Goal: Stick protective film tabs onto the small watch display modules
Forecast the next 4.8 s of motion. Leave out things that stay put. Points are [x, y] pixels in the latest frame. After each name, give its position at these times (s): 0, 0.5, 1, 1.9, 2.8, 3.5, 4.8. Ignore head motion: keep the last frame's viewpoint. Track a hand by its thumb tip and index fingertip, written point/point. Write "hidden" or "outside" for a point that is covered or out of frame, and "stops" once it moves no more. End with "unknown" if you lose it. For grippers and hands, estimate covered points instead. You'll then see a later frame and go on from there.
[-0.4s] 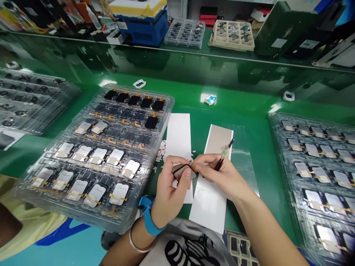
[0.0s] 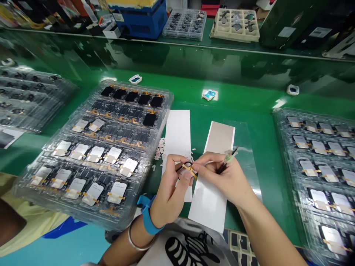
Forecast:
black tweezers with taped handle: [225, 163] [226, 168] [227, 166] [249, 175] [275, 194] [267, 192] [287, 206]
watch display module with orange flex cable: [184, 168] [185, 168] [185, 166] [210, 189] [201, 173] [204, 174] hidden
left hand: [188, 169]/[189, 168] [188, 167]/[188, 167] [191, 168]/[188, 167] [210, 193]/[216, 189] [204, 169]/[205, 168] [204, 167]/[209, 168] [233, 211]/[237, 213]
right hand: [191, 166]/[193, 171] [193, 165]/[194, 171] [194, 164]/[195, 171] [223, 167]/[220, 168] [246, 181]/[257, 184] [235, 179]/[247, 183] [258, 198]/[258, 197]

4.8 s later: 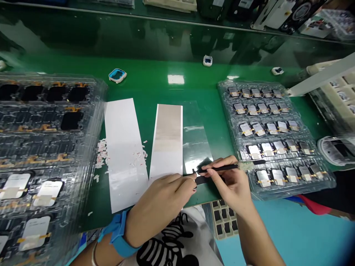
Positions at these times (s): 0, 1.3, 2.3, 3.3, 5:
black tweezers with taped handle: [230, 167] [221, 190] [216, 183] [215, 186] hidden
watch display module with orange flex cable: hidden [157, 169] [159, 166] [159, 165] outside
left hand: [191, 190]/[195, 189] [164, 171]/[170, 142] [162, 170]/[167, 141] [161, 170]/[168, 140] outside
right hand: [209, 170]/[210, 168] [183, 178]/[192, 182] [182, 172]/[190, 176] [180, 175]/[186, 177] unknown

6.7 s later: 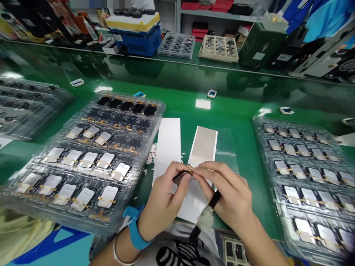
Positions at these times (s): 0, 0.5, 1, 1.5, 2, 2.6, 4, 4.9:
black tweezers with taped handle: [211, 207] [199, 192] [206, 158] [208, 157] [208, 162] [247, 166] [250, 186] [252, 189]
watch display module with orange flex cable: [182, 176] [180, 173] [176, 171] [177, 171] [178, 171] [208, 186] [197, 174] [197, 175]
left hand: [188, 174]/[192, 176] [186, 171]/[189, 172] [180, 168]/[179, 169] [180, 169]/[179, 170] [182, 168]/[180, 169] [208, 188]/[213, 191] [198, 167]/[200, 169] [201, 166]/[198, 169]
right hand: [198, 175]/[195, 172] [195, 166]/[191, 167] [183, 162]/[183, 168] [182, 166]/[184, 171] [184, 166]/[184, 173] [224, 164]/[226, 163] [224, 177]/[234, 180] [224, 178]/[233, 181]

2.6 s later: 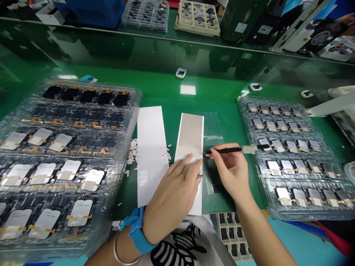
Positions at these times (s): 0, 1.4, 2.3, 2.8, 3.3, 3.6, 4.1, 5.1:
black tweezers with taped handle: [236, 149] [241, 171] [243, 175] [243, 176] [240, 170] [244, 169] [265, 172] [250, 175]
watch display module with orange flex cable: [199, 176] [185, 167] [185, 168] [182, 168] [181, 170] [182, 172] [185, 172] hidden
left hand: [199, 178]/[203, 180] [185, 159]/[188, 161] [188, 159]/[186, 162] [192, 157]/[183, 161] [194, 163]/[181, 163] [193, 168]/[184, 162] [192, 169]/[185, 162] [210, 196]/[214, 195]
right hand: [212, 150]/[215, 149] [214, 166]/[224, 168] [214, 167]/[223, 170] [213, 170]/[221, 171] [219, 169]/[225, 169] [223, 167]/[229, 167] [239, 167]/[247, 166] [226, 176]/[228, 177]

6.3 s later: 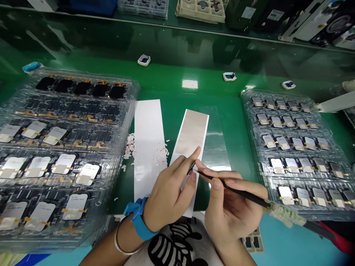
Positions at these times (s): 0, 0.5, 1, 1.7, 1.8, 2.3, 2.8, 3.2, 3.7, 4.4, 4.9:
black tweezers with taped handle: [261, 201] [257, 197] [255, 191] [255, 196] [256, 196] [255, 196] [256, 200] [257, 198] [246, 181] [234, 179] [230, 193]
watch display module with orange flex cable: [191, 168] [191, 167] [191, 167] [192, 166] [191, 165] [191, 166] [189, 170] [189, 168] [71, 141] [78, 132] [78, 132]
watch display module with orange flex cable: [46, 83] [46, 83] [46, 83] [46, 83] [46, 83] [46, 83] [46, 83] [46, 83] [46, 83] [38, 80] [132, 173]
left hand: [194, 173]/[202, 146] [193, 172]/[201, 144] [193, 171]/[201, 144] [190, 170]/[199, 144] [190, 170]/[199, 144] [191, 171]/[199, 144] [190, 172]/[203, 145] [191, 169]/[201, 147] [57, 157]/[74, 136] [49, 73]/[40, 68] [128, 175]/[137, 175]
right hand: [214, 181]/[229, 185] [215, 178]/[228, 182] [216, 175]/[227, 179] [212, 177]/[227, 180] [212, 178]/[227, 181] [210, 179]/[223, 182] [208, 182]/[222, 184] [210, 179]/[223, 183] [222, 171]/[233, 173] [214, 172]/[220, 178] [203, 178]/[191, 175]

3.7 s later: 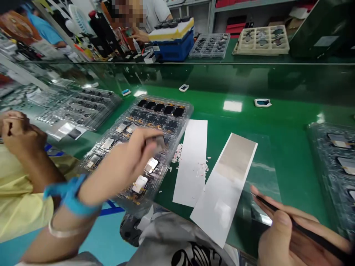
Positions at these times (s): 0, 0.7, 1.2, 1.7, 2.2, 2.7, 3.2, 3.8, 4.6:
black tweezers with taped handle: [311, 235] [290, 226] [284, 232] [227, 206] [227, 188] [242, 165] [242, 169] [243, 176] [230, 202]
watch display module with orange flex cable: [157, 141] [152, 135] stops
watch display module with orange flex cable: [143, 103] [140, 102] [187, 174] [205, 173] [202, 174] stops
left hand: [154, 149]/[161, 139] [146, 98]/[143, 95] [187, 174]/[191, 177] [211, 172]/[213, 174] [208, 173]/[212, 175] [202, 171]/[200, 171] [205, 173]/[204, 172] [203, 172]/[203, 173] [203, 169]/[203, 169]
right hand: [273, 208]/[289, 217] [261, 206]/[269, 217] [249, 203]/[237, 196] [221, 176]/[215, 172] [218, 166]/[214, 169] [208, 164]/[212, 170] [207, 173]/[210, 179] [208, 174]/[212, 180] [216, 186]/[208, 184]

